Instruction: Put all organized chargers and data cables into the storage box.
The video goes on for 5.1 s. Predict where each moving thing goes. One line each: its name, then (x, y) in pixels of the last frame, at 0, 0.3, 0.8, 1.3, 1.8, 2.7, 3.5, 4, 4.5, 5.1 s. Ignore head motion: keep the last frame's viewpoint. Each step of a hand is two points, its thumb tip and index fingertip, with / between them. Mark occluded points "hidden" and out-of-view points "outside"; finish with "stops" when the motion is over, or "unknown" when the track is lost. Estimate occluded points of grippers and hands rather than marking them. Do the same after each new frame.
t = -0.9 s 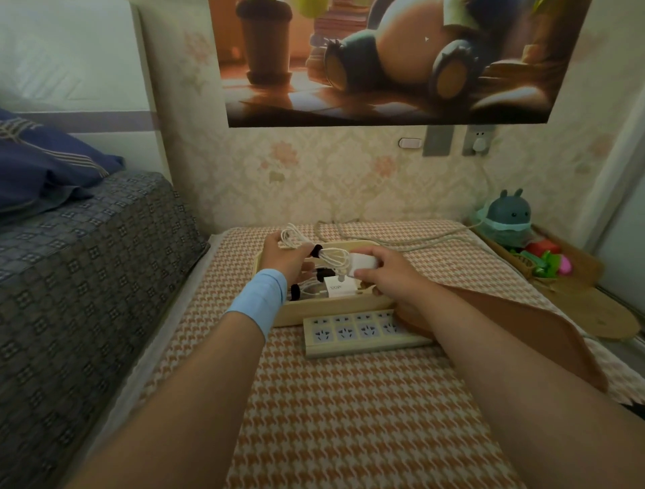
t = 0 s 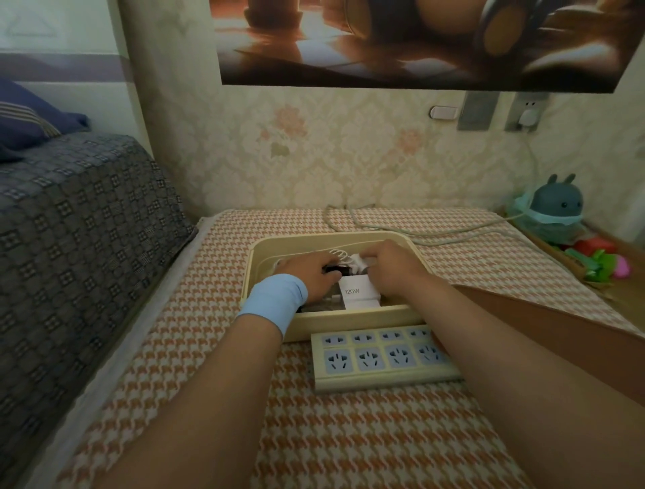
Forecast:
black charger with red cable: outside outside outside outside outside outside (378, 279) (378, 284) (374, 302) (374, 302)
brown box lid: (559, 343) (559, 343) (559, 343) (559, 343) (559, 343) (559, 343) (559, 343) (559, 343) (569, 357) (595, 332)
left hand: (338, 271)/(338, 257) (348, 270)/(344, 247) (489, 310)/(473, 303) outside outside (444, 484)/(451, 445) (329, 282)/(344, 269) (351, 296)/(357, 281) (446, 306)/(441, 287) (501, 336)/(513, 299)
right hand: (372, 267)/(361, 253) (376, 270)/(362, 251) (497, 335)/(464, 326) outside outside/(640, 460) outside (405, 288)/(392, 257) (410, 277)/(386, 270) (475, 349)/(452, 316) (587, 357)/(553, 308)

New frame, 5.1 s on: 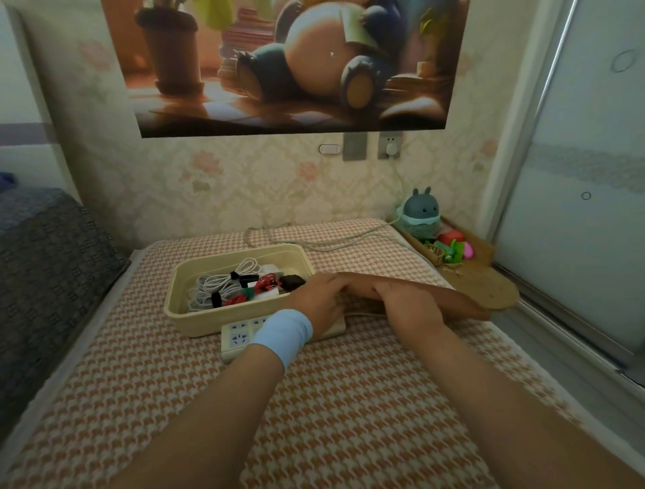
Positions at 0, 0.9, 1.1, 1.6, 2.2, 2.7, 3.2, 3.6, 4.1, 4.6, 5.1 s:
brown box lid: (405, 292) (243, 271) (242, 275) (244, 276) (167, 291) (83, 378) (72, 379) (66, 386) (81, 385) (105, 378) (112, 376)
cream storage box: (242, 289) (242, 289) (242, 289) (243, 312) (167, 333) (78, 451) (64, 458) (59, 464) (81, 458) (97, 453) (101, 448)
left hand: (339, 302)/(348, 278) (207, 304)/(218, 284) (213, 309)/(215, 290) (198, 279)/(179, 274) (110, 303)/(88, 295) (24, 427)/(0, 402) (50, 438)/(69, 387) (36, 449)/(56, 401) (55, 412)/(63, 380) (82, 419)/(80, 324) (90, 405)/(72, 331)
right hand: (391, 307)/(376, 281) (238, 303)/(218, 280) (264, 280)/(262, 263) (291, 279)/(300, 262) (230, 287)/(247, 268) (183, 357)/(204, 329) (121, 413)/(173, 335) (127, 415)/(166, 351) (138, 389)/(156, 346) (139, 411)/(156, 313) (142, 402)/(164, 310)

